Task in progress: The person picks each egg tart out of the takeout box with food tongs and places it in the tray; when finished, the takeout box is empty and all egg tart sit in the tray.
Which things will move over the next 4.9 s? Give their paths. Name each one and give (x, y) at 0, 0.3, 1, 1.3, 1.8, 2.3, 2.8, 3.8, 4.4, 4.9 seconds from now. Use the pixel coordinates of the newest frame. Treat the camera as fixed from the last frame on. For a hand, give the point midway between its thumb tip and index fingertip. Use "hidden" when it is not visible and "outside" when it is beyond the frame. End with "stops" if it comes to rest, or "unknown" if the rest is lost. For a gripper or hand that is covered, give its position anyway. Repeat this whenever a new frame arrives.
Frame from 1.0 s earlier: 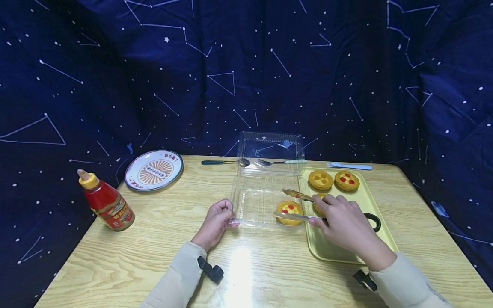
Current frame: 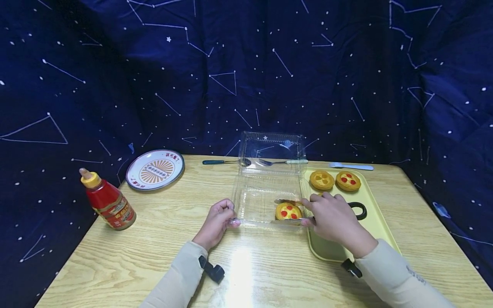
metal food tongs with black handle: (310, 212) (311, 209) (338, 200) (353, 200) (383, 208) (384, 213) (383, 216) (394, 205) (400, 202) (404, 201)
egg tart with red topping: (288, 213) (290, 207) (310, 192) (326, 191) (356, 195) (358, 200) (357, 205) stops
right hand: (306, 212) (309, 209) (334, 198) (351, 198) (382, 203) (384, 208) (382, 210) (396, 203) (402, 193) (406, 193)

